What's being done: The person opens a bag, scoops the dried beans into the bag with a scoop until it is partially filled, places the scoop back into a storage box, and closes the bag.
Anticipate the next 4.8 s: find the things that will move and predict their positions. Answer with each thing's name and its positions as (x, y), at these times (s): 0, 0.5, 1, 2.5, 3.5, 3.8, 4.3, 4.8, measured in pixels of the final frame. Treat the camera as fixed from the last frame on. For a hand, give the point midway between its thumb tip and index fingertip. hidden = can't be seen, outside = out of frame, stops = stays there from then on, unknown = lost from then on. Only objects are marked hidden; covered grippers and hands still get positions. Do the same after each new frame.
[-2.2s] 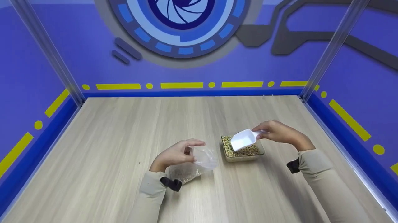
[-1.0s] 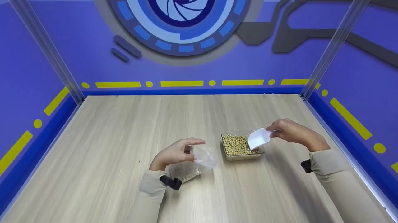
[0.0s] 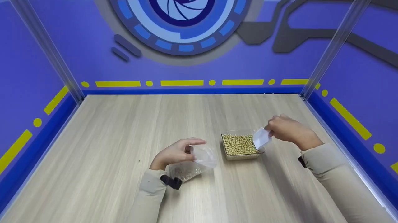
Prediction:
white plastic scoop: (261, 138) (259, 141) (256, 143) (253, 143) (252, 144) (250, 144) (247, 146) (246, 146)
right hand: (272, 136) (267, 139) (266, 141) (262, 144) (260, 145) (259, 145) (259, 148) (258, 149)

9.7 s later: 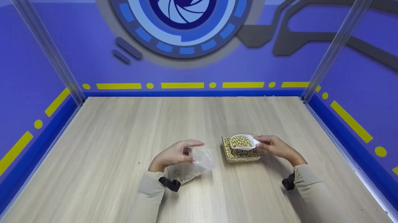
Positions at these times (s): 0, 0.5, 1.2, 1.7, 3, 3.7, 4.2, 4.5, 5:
white plastic scoop: (243, 142) (243, 139) (235, 139) (227, 143) (217, 149) stops
right hand: (255, 145) (255, 142) (247, 142) (239, 144) (230, 148) stops

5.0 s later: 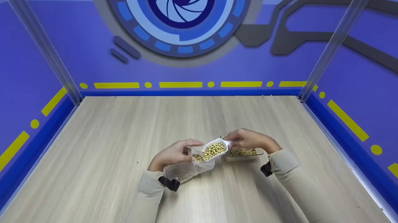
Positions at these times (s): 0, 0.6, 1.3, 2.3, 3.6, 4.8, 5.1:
white plastic scoop: (215, 149) (215, 149) (215, 148) (215, 145) (216, 143) (242, 139) (250, 139)
right hand: (228, 148) (228, 148) (227, 147) (228, 145) (229, 141) (255, 138) (263, 139)

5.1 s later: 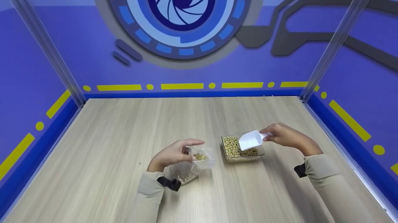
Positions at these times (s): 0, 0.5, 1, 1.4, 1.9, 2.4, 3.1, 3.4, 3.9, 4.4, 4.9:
right hand: (264, 139) (268, 138) (267, 136) (265, 135) (264, 134) (261, 134) (260, 138) (259, 139) (257, 138) (256, 138) (255, 141)

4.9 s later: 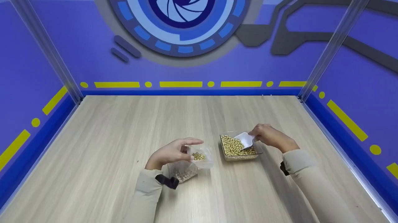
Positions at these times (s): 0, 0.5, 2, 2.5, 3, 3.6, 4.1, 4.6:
white plastic scoop: (244, 140) (243, 142) (239, 146) stops
right hand: (253, 140) (252, 144) (247, 148) (247, 148) (247, 147) (248, 144) stops

